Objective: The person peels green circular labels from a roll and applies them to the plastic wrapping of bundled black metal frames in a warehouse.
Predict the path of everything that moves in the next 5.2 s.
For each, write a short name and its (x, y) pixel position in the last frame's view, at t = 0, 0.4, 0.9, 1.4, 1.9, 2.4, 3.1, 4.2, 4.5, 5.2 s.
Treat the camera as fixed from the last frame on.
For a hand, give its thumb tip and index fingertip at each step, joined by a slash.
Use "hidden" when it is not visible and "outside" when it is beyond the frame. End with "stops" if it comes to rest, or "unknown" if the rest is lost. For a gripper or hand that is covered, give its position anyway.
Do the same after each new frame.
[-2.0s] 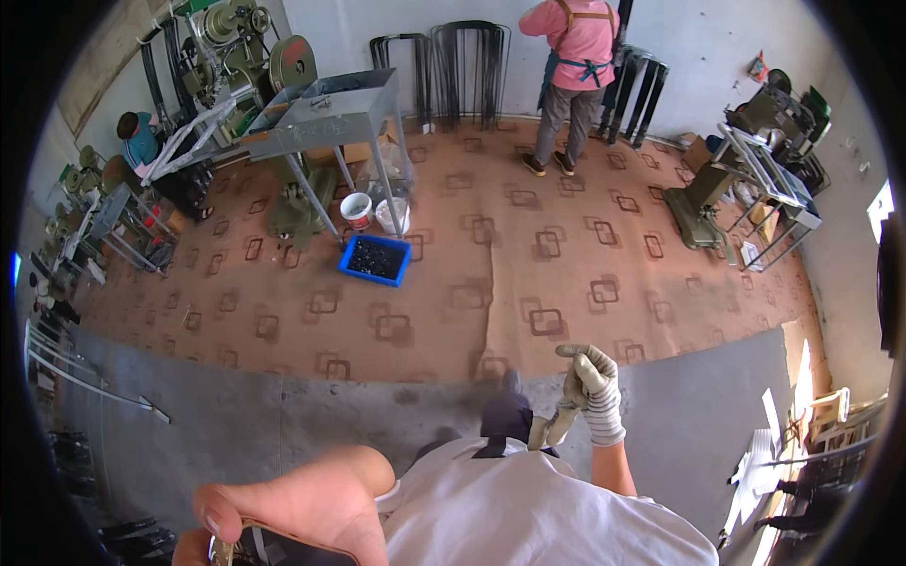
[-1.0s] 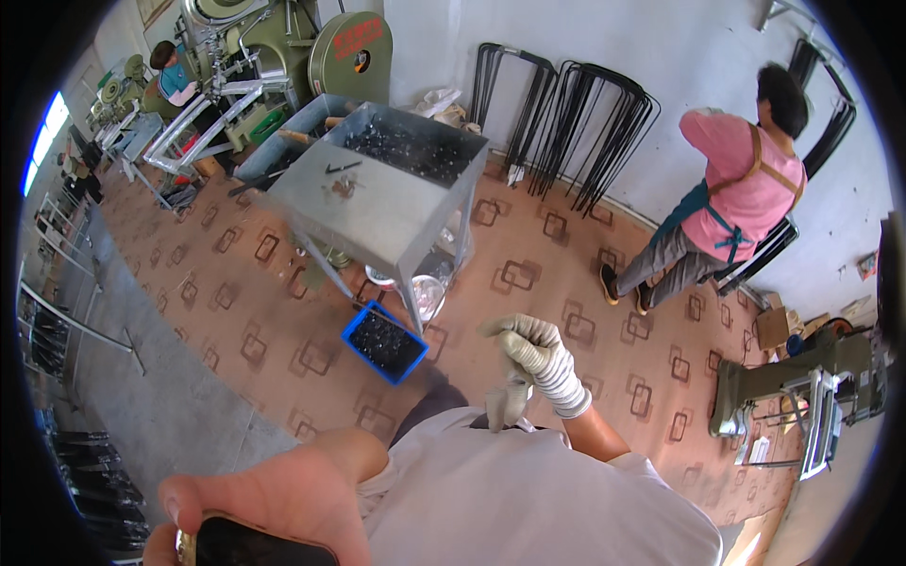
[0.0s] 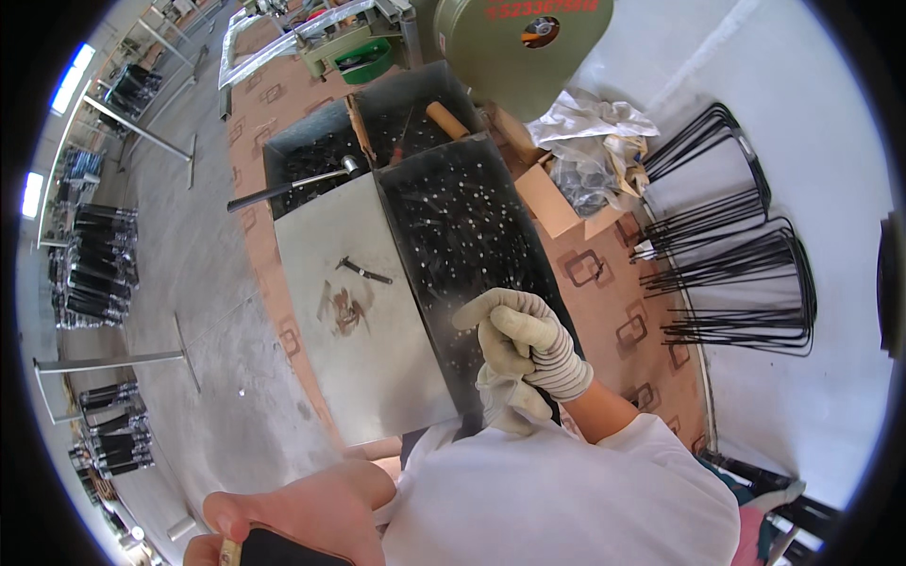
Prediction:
smartphone with gold case: (286, 552) (373, 454) outside (705, 503) (809, 369) (648, 180) (567, 162) (623, 167) (625, 146) (660, 183)
loose striped work glove: (510, 393) (538, 345) (613, 468) (747, 377) (771, 300) (717, 237) (559, 118) (476, 114) (515, 170) (598, 205)
right hand: (500, 310)/(466, 324) (520, 274)/(485, 294) (612, 427)/(571, 425) (777, 347)/(754, 334) (794, 262)/(776, 250) (724, 175)/(700, 175) (500, 99)/(488, 108) (416, 186)/(412, 187) (479, 254)/(466, 263) (584, 175)/(577, 188)

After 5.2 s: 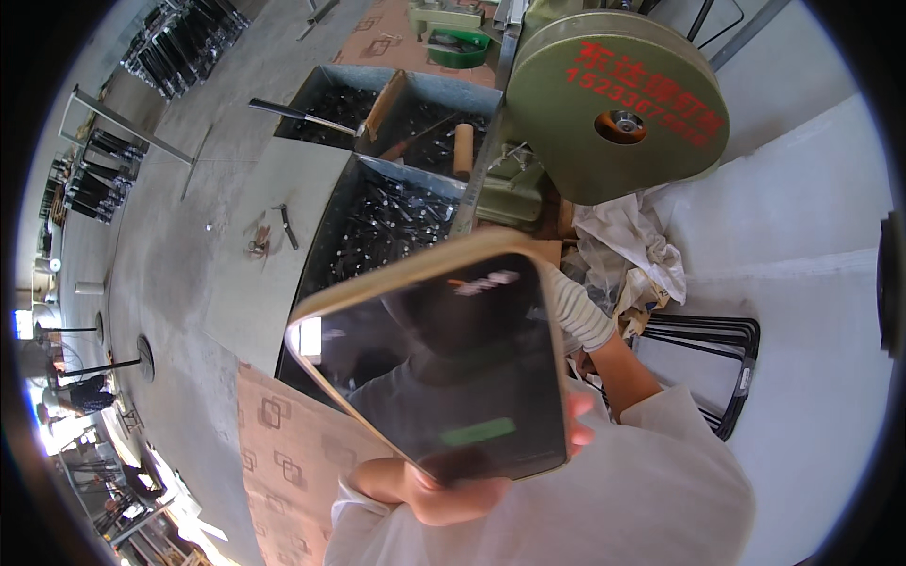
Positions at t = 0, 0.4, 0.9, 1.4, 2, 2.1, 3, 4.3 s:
smartphone with gold case: (442, 365) (388, 441) (516, 426) (623, 397) (726, 399) (715, 404) (589, 546) outside
loose striped work glove: (496, 322) (520, 375) (554, 369) (582, 363) (628, 375) (623, 375) hidden hidden
left hand: (496, 491)/(554, 396) (436, 510)/(510, 455) (521, 506)/(600, 445) (624, 488)/(652, 407) (711, 477)/(726, 414) (704, 478)/(717, 418) outside outside
right hand: (504, 286)/(494, 292) (474, 319)/(467, 317) (476, 340)/(467, 336) (501, 379)/(483, 376) (581, 400)/(562, 399) (576, 408)/(554, 402) (514, 552)/(507, 554) outside

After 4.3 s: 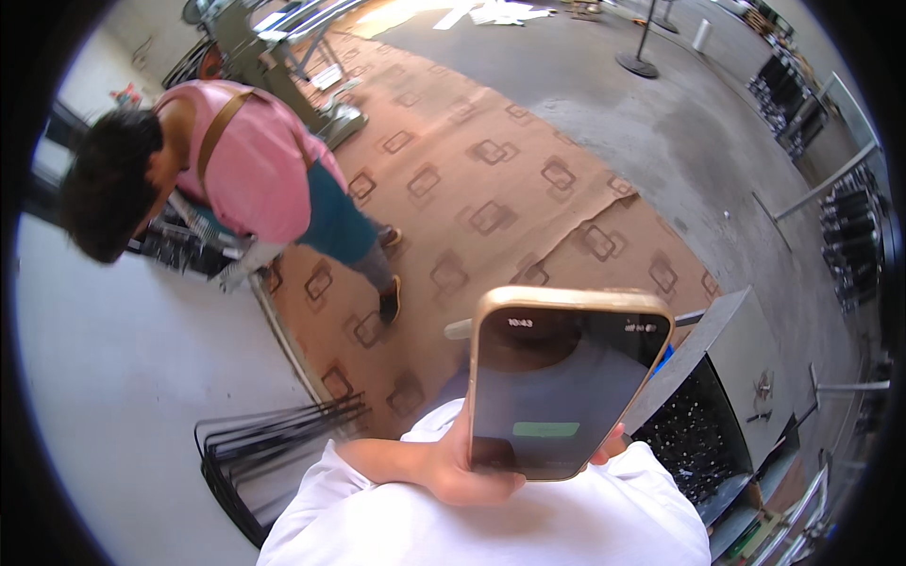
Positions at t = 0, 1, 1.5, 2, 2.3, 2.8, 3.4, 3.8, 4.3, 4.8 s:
smartphone with gold case: (559, 382) (540, 74) (550, 59) (516, 30) (436, 90) (397, 166) (397, 153) (394, 141) (392, 148) (389, 168)
loose striped work glove: hidden hidden hidden hidden (513, 111) (472, 152) (467, 147) (466, 143) (460, 148) (460, 149)
left hand: (512, 477)/(592, 405) (532, 135)/(578, 70) (574, 101)/(605, 60) (559, 74)/(546, 36) (494, 99)/(449, 87) (390, 193)/(378, 175) (432, 166)/(381, 154) (422, 178)/(375, 147) (418, 184)/(372, 153) (438, 197)/(376, 167)
right hand: (501, 300)/(483, 307) (503, 82)/(489, 87) (527, 78)/(508, 89) (526, 84)/(511, 89) (473, 75)/(453, 94) (402, 132)/(390, 152) (406, 124)/(394, 135) (407, 116)/(394, 127) (405, 120)/(393, 129) (399, 128)/(390, 139)

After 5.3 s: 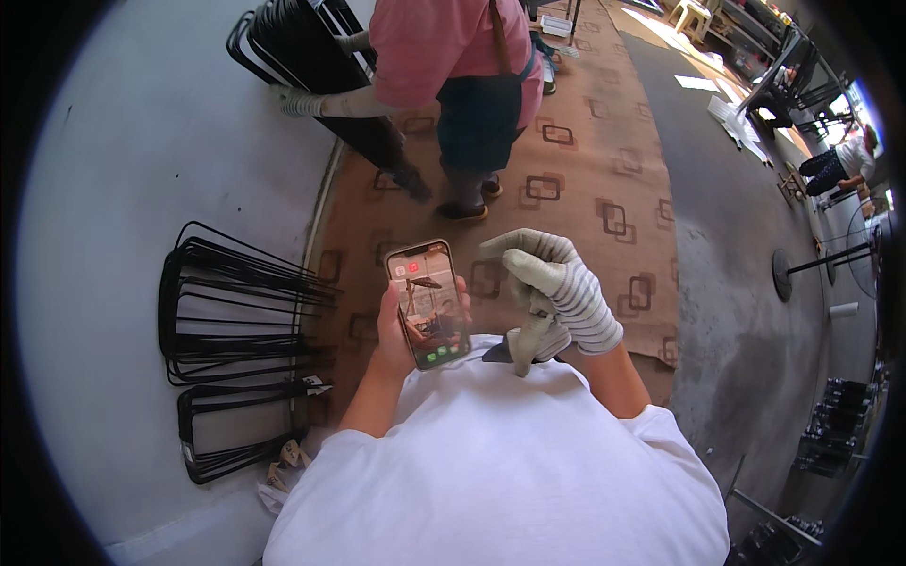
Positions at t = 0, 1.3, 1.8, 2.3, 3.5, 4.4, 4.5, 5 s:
smartphone with gold case: (429, 304) (354, 376) hidden hidden hidden hidden hidden hidden
loose striped work glove: (535, 333) (564, 311) (575, 308) (551, 274) (545, 256) (518, 290) (535, 294) (710, 338)
roll of green circular labels: hidden hidden hidden hidden (446, 105) (459, 163) (470, 180) (759, 295)
left hand: (393, 281)/(455, 277) (407, 383)/(420, 363) (410, 374)/(409, 361) (513, 266)/(524, 268) (524, 237)/(542, 234) (467, 170)/(450, 152) (472, 184)/(459, 164) (719, 287)/(715, 267)
right hand: (506, 256)/(489, 254) (585, 220)/(560, 217) (623, 222)/(597, 214) (640, 204)/(626, 192) (535, 264)/(546, 250) (523, 228)/(514, 221) (537, 238)/(528, 226) (720, 297)/(722, 273)

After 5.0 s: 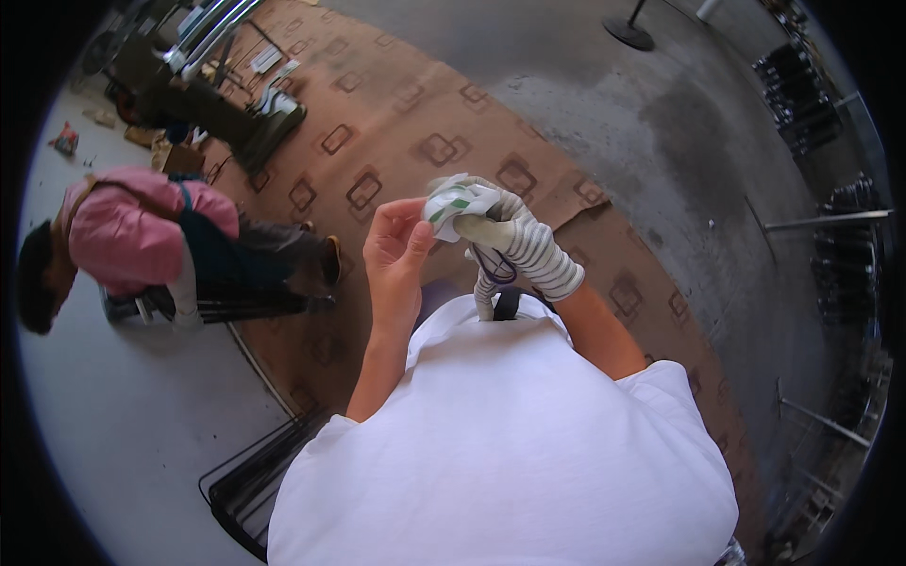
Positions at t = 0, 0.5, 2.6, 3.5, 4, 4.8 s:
loose striped work glove: (490, 276) (642, 158) (724, 68) (798, 110) (800, 108) (794, 82)
roll of green circular labels: (456, 207) (653, 85) (731, 29) (805, 86) (806, 92) (799, 70)
strip of white backing paper: hidden (609, 121) (695, 20) (780, 73) hidden hidden
left hand: (434, 226)/(419, 202) (611, 112)/(613, 108) (696, 2)/(695, 4) (755, 67)/(756, 68) (787, 97)/(788, 97) (779, 70)/(781, 72)
right hand: (452, 228)/(439, 193) (622, 111)/(630, 105) (709, 44)/(707, 50) (791, 94)/(789, 95) (795, 95)/(794, 98) (790, 70)/(788, 74)

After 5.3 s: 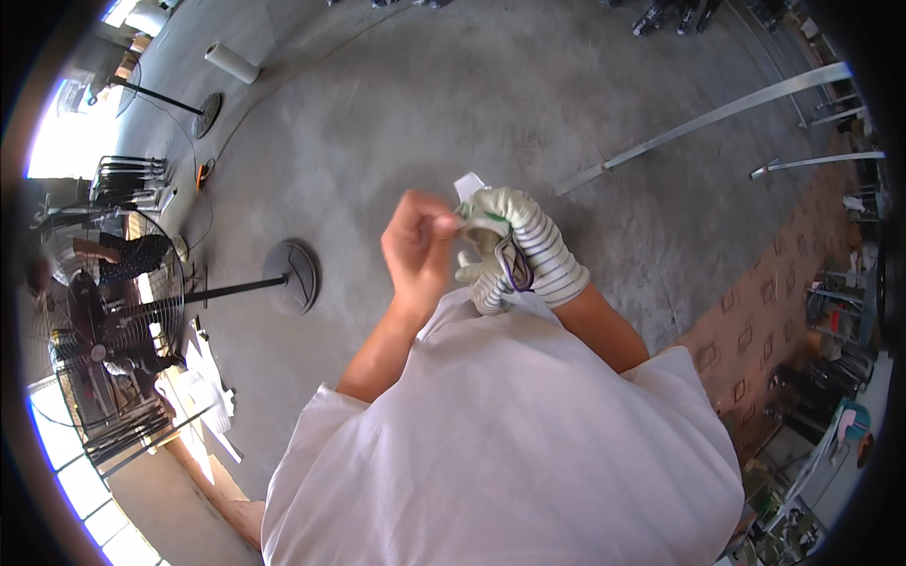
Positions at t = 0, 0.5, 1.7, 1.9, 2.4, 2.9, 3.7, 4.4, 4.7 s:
loose striped work glove: (491, 280) (560, 161) (558, 529) (585, 541) (636, 560) outside outside outside (639, 564)
roll of green circular labels: (484, 233) (571, 105) (565, 541) (588, 554) outside outside outside outside outside
strip of white backing paper: (470, 187) hidden (598, 464) (601, 507) (650, 526) (671, 534) (643, 520) hidden hidden
left hand: (442, 211)/(438, 219) (433, 159)/(432, 171) (605, 481)/(607, 478) (603, 529)/(606, 522) (650, 536)/(651, 531) (681, 531)/(672, 534) (653, 525)/(648, 522) outside outside
right hand: (493, 185)/(479, 211) (578, 90)/(572, 114) (562, 555)/(570, 536) (583, 565)/(588, 552) outside/(639, 565) outside outside outside outside

